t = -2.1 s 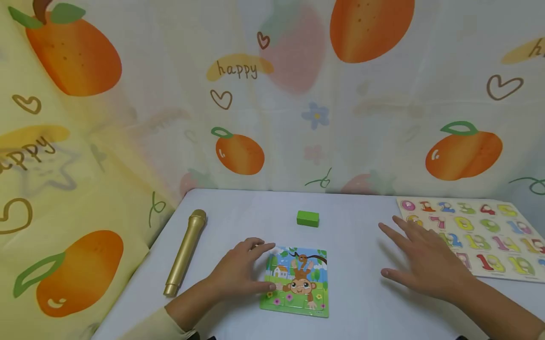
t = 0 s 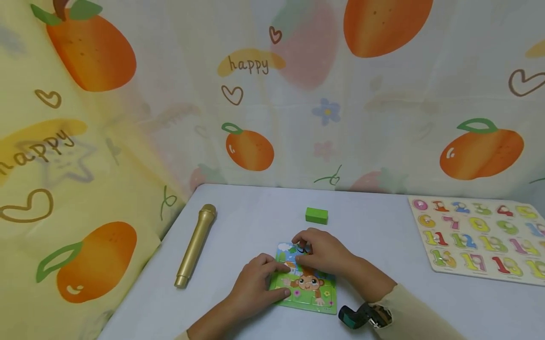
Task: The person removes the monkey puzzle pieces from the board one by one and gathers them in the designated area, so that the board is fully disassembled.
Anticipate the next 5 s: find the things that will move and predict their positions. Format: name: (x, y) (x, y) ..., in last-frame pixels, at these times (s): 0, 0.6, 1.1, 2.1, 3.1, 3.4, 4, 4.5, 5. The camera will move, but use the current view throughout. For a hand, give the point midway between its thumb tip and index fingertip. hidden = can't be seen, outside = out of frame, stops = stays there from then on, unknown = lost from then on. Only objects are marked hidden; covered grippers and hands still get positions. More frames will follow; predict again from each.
puzzle piece with white cloud: (288, 252) (288, 252) (288, 253) (288, 254) (288, 252) (292, 249) (314, 249) (336, 255) (349, 257)
right hand: (289, 251) (283, 252) (285, 252) (288, 251) (283, 247) (286, 243) (308, 241) (327, 246) (339, 250)

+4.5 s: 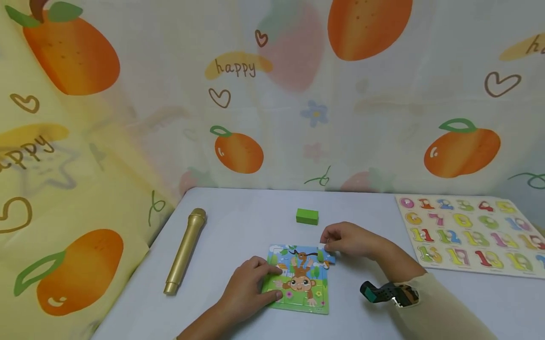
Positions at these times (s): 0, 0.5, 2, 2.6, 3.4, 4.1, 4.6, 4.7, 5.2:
puzzle piece with white cloud: (326, 255) (339, 257) stops
right hand: (318, 247) (330, 250) (314, 238) (296, 242) (288, 257) (290, 258) (288, 254) (286, 251) (289, 250)

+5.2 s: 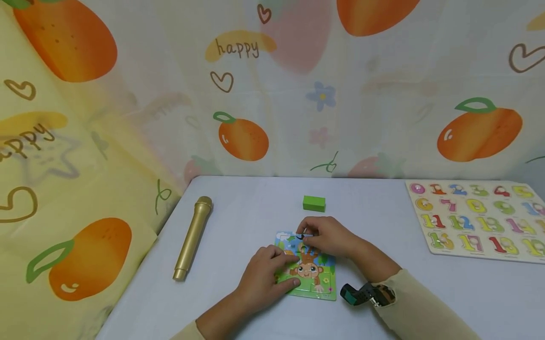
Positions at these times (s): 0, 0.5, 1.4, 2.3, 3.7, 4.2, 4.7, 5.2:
puzzle piece with monkey tail: (305, 235) (316, 230) (359, 235) (370, 243) stops
left hand: (294, 269) (294, 269) (295, 269) (294, 269) (307, 276) (313, 271) stops
right hand: (296, 236) (309, 230) (351, 232) (363, 240) (352, 228) (331, 230) (313, 237) (309, 246)

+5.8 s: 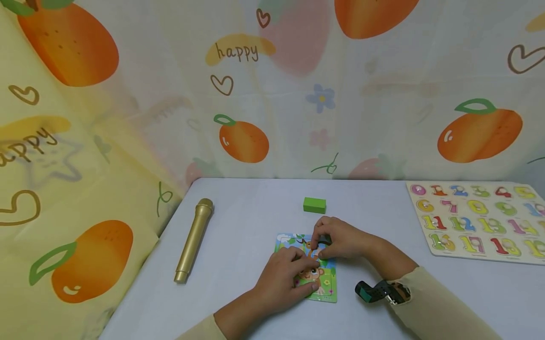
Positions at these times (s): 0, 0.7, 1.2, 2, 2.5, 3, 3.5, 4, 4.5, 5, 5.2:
puzzle piece with dark branch: (324, 243) (320, 242) (330, 238) (366, 241) (389, 244) (405, 248) stops
left hand: (314, 275) (313, 274) (314, 274) (314, 274) (314, 274) (314, 274) (313, 274) (313, 274) (313, 274) (304, 270) (290, 263)
right hand: (311, 252) (310, 241) (318, 236) (353, 236) (374, 238) (389, 243) (390, 244) (389, 244) (385, 238) (367, 234) (359, 234)

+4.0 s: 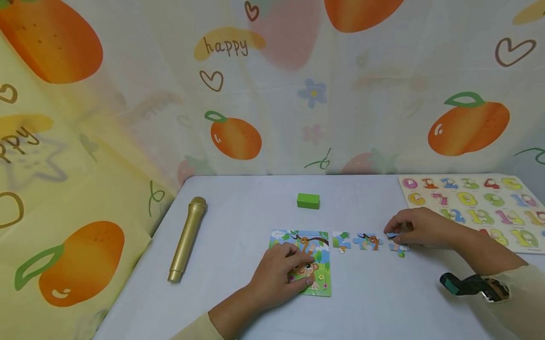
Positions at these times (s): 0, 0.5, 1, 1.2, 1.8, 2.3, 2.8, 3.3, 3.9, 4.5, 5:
left hand: (308, 269) (307, 269) (298, 265) (285, 259) (269, 260) stops
right hand: (382, 237) (378, 231) (360, 228) (352, 229) (317, 234) (285, 243) (277, 250) (282, 252) stops

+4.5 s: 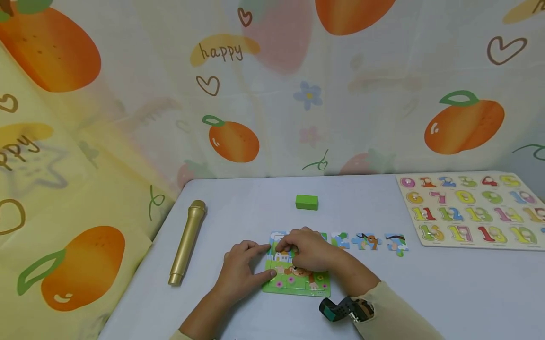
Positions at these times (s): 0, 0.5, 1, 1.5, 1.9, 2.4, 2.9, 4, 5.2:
puzzle piece with white house: (281, 260) (282, 260) (283, 259) (282, 255) (283, 256) (283, 256) (284, 257) (317, 251) (342, 265)
right hand: (282, 255) (281, 255) (282, 254) (278, 253) (275, 254) (275, 254) (277, 252) (312, 244) (337, 259)

